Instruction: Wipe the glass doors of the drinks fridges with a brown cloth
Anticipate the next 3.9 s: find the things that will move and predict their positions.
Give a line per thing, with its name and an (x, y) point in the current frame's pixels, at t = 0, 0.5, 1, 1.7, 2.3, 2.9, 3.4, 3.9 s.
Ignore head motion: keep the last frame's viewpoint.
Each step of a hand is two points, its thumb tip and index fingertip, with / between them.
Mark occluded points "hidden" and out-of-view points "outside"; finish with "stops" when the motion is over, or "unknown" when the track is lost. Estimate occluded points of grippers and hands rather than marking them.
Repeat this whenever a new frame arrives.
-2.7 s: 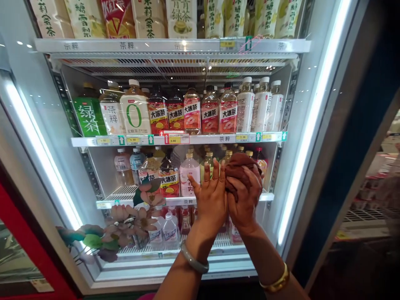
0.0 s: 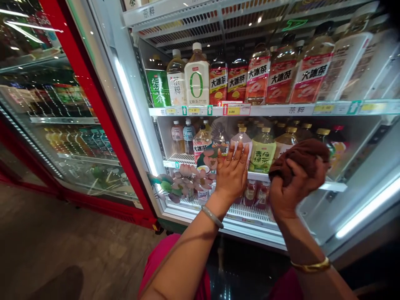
brown cloth: (300, 158) (260, 160) (228, 162) (241, 176) (255, 174) (272, 172) (289, 175) (295, 178)
left hand: (244, 166)/(247, 147) (226, 166)/(225, 147) (212, 170)/(211, 152) (220, 181)/(220, 162) (230, 186)/(230, 168) (243, 192)/(243, 173) (253, 191)/(253, 172) (262, 197)/(266, 177)
right hand: (278, 177)/(286, 162) (244, 178)/(245, 167) (224, 181)/(220, 173) (246, 192)/(237, 188) unknown

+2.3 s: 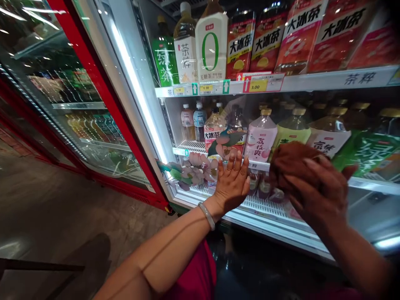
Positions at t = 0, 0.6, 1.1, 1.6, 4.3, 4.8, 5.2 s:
brown cloth: (281, 167) (306, 166) (332, 171) (341, 175) (391, 179) (358, 185) outside
left hand: (245, 178)/(247, 158) (261, 186)/(263, 164) (274, 187)/(277, 164) (285, 194)/(294, 171) (306, 199)/(321, 175) (315, 202)/(321, 176) (314, 200)/(321, 173)

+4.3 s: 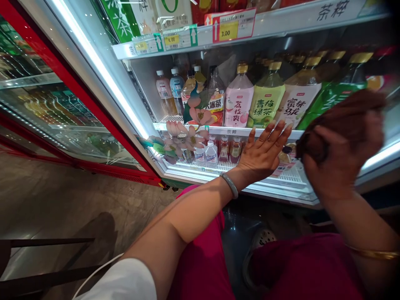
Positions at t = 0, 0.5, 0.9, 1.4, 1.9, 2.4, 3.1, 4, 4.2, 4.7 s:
brown cloth: (341, 123) (314, 134) (359, 127) (341, 126) (366, 124) (313, 136) (326, 139) (320, 135) (345, 130) (328, 131)
left hand: (274, 154)/(287, 130) (281, 155)/(288, 131) (280, 153)/(287, 128) (279, 153)/(286, 127) (281, 153)/(288, 126) (279, 152)/(287, 127) (278, 152)/(286, 126) (278, 156)/(289, 133) (278, 156)/(290, 132) (291, 157)/(304, 134)
right hand: (303, 152)/(321, 130) (292, 156)/(301, 139) (318, 148)/(335, 131) (310, 152)/(319, 137) (328, 147)/(341, 130) (304, 153)/(305, 147) (308, 153)/(309, 150) (306, 144)/(307, 145) (328, 142)/(326, 144) (320, 147)/(321, 147)

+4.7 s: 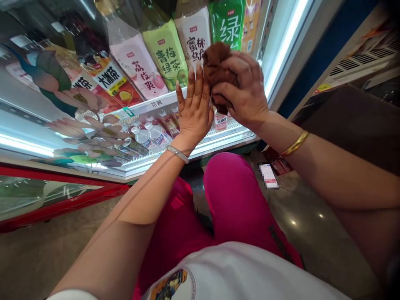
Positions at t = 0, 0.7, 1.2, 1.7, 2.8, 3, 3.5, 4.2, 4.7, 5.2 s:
brown cloth: (220, 71) (261, 46) (275, 21) outside hidden outside hidden hidden outside hidden
left hand: (210, 110)/(210, 81) (222, 87)/(220, 50) (238, 66)/(241, 11) (251, 41)/outside unknown
right hand: (218, 91)/(225, 89) (254, 63)/(248, 58) (265, 44)/(267, 27) (283, 9)/outside outside outside unknown

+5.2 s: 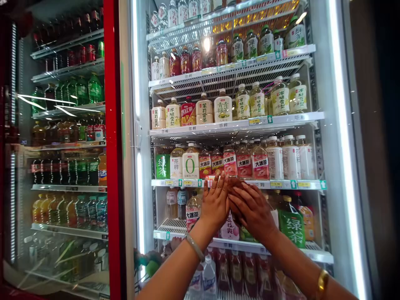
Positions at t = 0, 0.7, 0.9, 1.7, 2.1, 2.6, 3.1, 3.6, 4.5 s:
brown cloth: (236, 193) (230, 188) (223, 180) (224, 186) (227, 204) (234, 220) (229, 217) (236, 221) (244, 231)
left hand: (226, 195)/(228, 177) (222, 207)/(218, 185) (225, 207)/(221, 181) (223, 196)/(227, 181) (228, 215)/(232, 206) (228, 233)/(234, 221) (226, 227)/(231, 218) (233, 232)/(238, 222) (241, 242)/(246, 232)
right hand: (239, 205)/(231, 195) (230, 199)/(224, 189) (221, 192)/(219, 177) (236, 186)/(232, 173) (242, 190)/(237, 175) (248, 219)/(245, 205) (248, 216)/(244, 203) (248, 214)/(244, 201) (250, 217)/(245, 206)

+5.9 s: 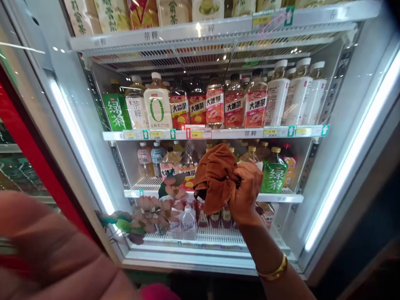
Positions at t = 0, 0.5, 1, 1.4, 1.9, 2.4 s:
brown cloth: (216, 177) (218, 175) (218, 176) (225, 166) (228, 172) (235, 173)
right hand: (232, 176)/(233, 173) (232, 177)/(233, 174) (234, 175)/(232, 172) (243, 170)/(238, 160) (244, 167)/(240, 151) (246, 168)/(243, 154)

